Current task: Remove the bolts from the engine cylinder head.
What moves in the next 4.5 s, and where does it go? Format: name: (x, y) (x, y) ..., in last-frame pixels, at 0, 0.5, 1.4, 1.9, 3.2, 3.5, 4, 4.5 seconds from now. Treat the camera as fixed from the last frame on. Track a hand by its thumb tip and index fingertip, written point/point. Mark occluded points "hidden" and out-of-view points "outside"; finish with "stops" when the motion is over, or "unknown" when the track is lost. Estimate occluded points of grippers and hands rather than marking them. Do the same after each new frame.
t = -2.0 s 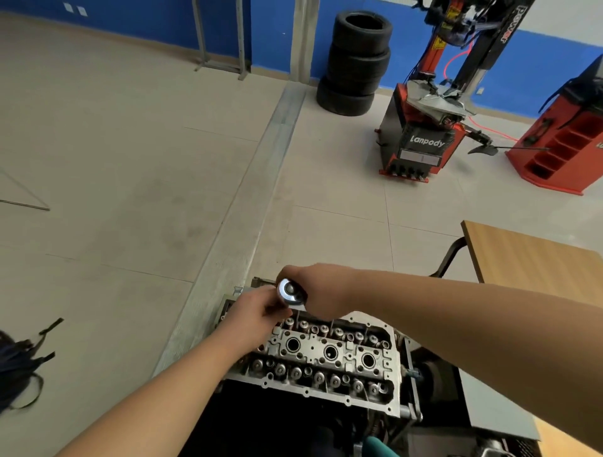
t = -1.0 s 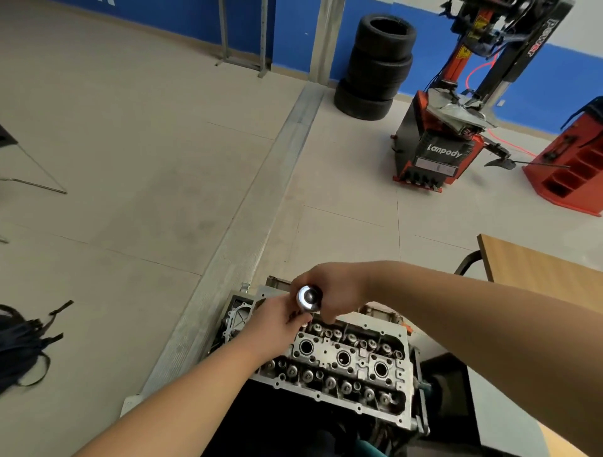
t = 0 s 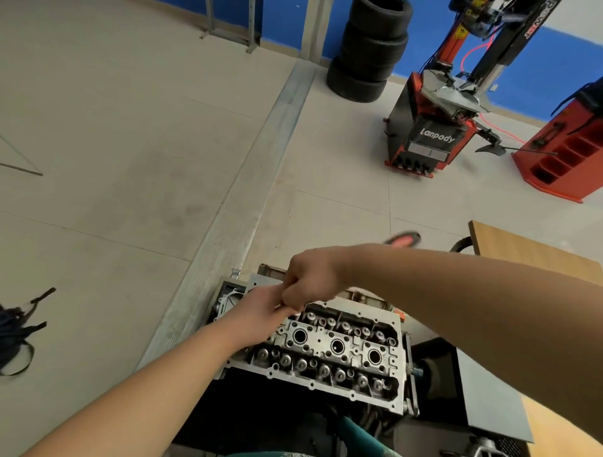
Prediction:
ratchet wrench with black and red handle: (400, 241) (405, 241) (377, 340) (454, 342) (516, 412) (493, 383) stops
long metal socket bit: hidden hidden hidden (284, 286) (284, 293) (290, 294) (301, 289) (298, 284)
left hand: (298, 305)/(301, 308) (301, 306)/(301, 312) (298, 301)/(308, 293) (289, 301)/(298, 295) (295, 302)/(302, 299) (301, 304)/(308, 299) (297, 306)/(310, 305) (296, 305)/(296, 300)
right hand: (279, 299)/(298, 311) (280, 294)/(297, 305) (299, 272)/(302, 293) (373, 249)/(355, 255) (465, 349)/(480, 329) (372, 294)/(370, 288) (298, 281)/(314, 288) (291, 278)/(309, 280)

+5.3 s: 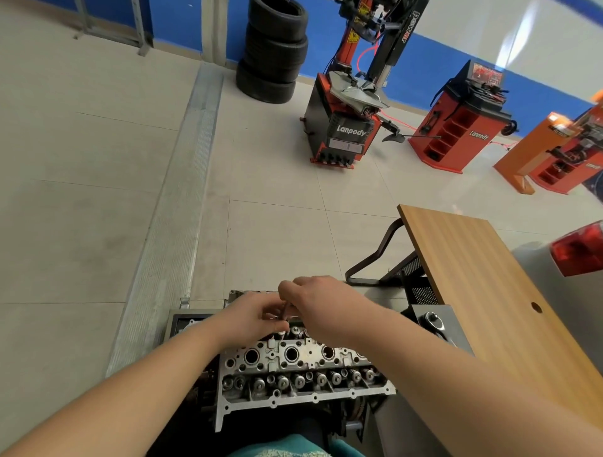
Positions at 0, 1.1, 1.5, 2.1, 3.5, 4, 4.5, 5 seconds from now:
long metal socket bit: (284, 309) (293, 305) (293, 299) (295, 301) (292, 303) (297, 302) stops
left hand: (287, 325)/(295, 318) (292, 325)/(294, 313) (290, 323)/(291, 319) (298, 320)/(289, 316) (293, 324)/(291, 316) stops
right hand: (305, 307)/(294, 301) (289, 302)/(307, 302) (281, 303)/(296, 295) (280, 312)/(292, 287) (288, 299)/(301, 294) (287, 303)/(305, 300) (282, 303)/(303, 295) (281, 306)/(304, 295)

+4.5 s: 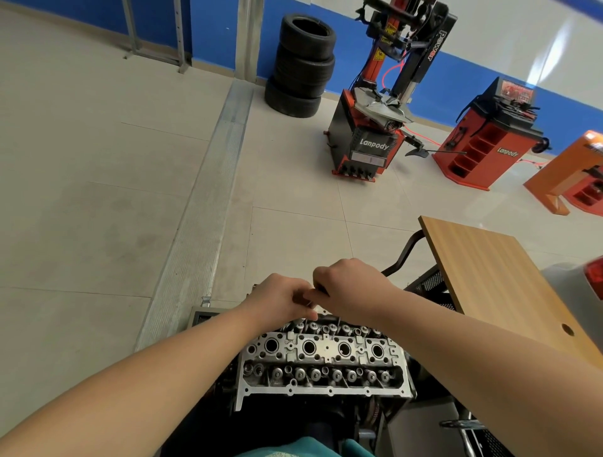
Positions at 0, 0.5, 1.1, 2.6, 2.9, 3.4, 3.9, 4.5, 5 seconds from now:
long metal socket bit: (316, 293) (315, 289) (311, 295) (311, 300) (311, 297) (313, 297) (307, 305) (311, 304) (308, 301)
left hand: (315, 317)/(311, 308) (316, 315)/(310, 309) (311, 316)/(310, 307) (306, 311)/(310, 316) (313, 317)/(318, 309) (311, 311)/(311, 307) (306, 314)/(303, 314) (306, 316)/(310, 320) (313, 316)/(305, 311)
right hand: (304, 291)/(323, 286) (303, 293)/(325, 287) (308, 291)/(320, 286) (314, 301)/(316, 291) (309, 292)/(326, 292) (308, 284)/(334, 298) (328, 298)/(312, 295) (322, 298)/(314, 295) (310, 291)/(323, 291)

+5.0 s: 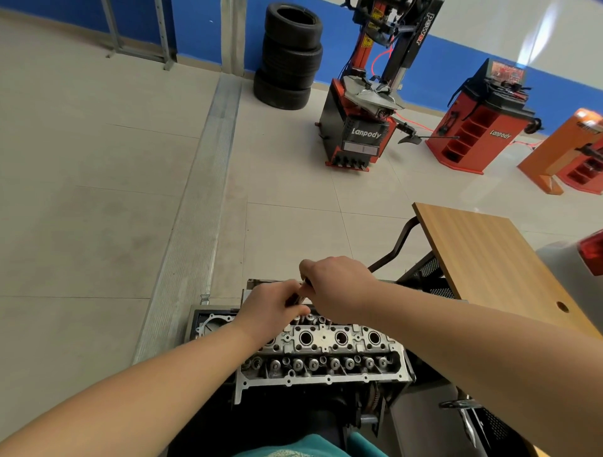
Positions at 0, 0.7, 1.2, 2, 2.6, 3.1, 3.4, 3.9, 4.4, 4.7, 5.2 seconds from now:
left hand: (307, 307)/(299, 303) (299, 303)/(298, 307) (311, 308)/(308, 317) (299, 310)/(301, 310) (294, 311)/(296, 314) (302, 307)/(314, 299) (303, 308)/(297, 315) (296, 302)/(313, 292) (300, 295)/(315, 300) (313, 291)/(301, 291) (306, 289)/(318, 278)
right hand: (302, 282)/(315, 281) (308, 281)/(318, 290) (295, 276)/(295, 277) (302, 262)/(296, 280) (286, 279)/(305, 279) (302, 289)/(299, 280) (295, 280)/(312, 279) (298, 278)/(313, 278) (304, 278)/(310, 274) (315, 279)/(298, 286) (303, 273)/(297, 272)

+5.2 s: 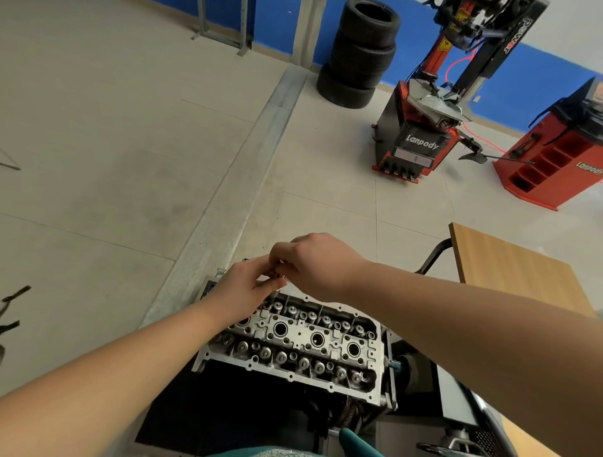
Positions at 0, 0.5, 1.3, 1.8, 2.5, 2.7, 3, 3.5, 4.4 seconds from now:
long metal socket bit: (278, 276) (275, 275) (281, 270) (284, 268) (281, 266) (280, 266) hidden hidden (271, 287)
left hand: (283, 278)/(293, 270) (282, 279)/(289, 269) (277, 287)/(288, 283) (272, 289)/(286, 289) (282, 293)/(273, 295) (281, 284)/(286, 293) (281, 287)/(289, 294) (278, 297)/(268, 296) (282, 301)/(272, 299)
right hand: (275, 260)/(272, 258) (275, 259)/(271, 258) (276, 267)/(290, 265) (268, 270)/(294, 271) (285, 274)/(271, 268) (262, 260)/(293, 267) (287, 270)/(293, 270) (282, 290)/(262, 281) (290, 280)/(272, 270)

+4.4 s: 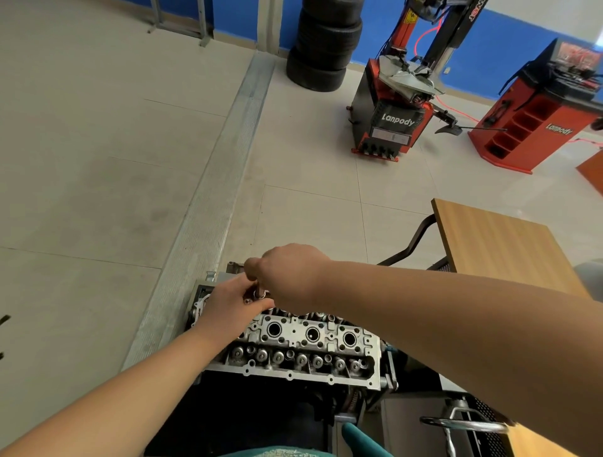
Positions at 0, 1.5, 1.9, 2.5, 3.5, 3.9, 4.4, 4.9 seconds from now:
long metal socket bit: (258, 290) (264, 285) (265, 287) (283, 269) (222, 277) (210, 277) stops
left hand: (272, 302)/(261, 302) (251, 299)/(263, 280) (251, 309)/(256, 310) (258, 306)/(266, 302) (213, 299)/(213, 294) (209, 308)/(214, 297) (212, 297)/(218, 283) (216, 305)/(224, 289)
right hand: (276, 282)/(257, 274) (283, 277)/(263, 271) (281, 275)/(256, 279) (294, 246)/(280, 246) (230, 254)/(219, 251) (212, 259)/(204, 254) (210, 268)/(207, 264) (201, 264)/(221, 266)

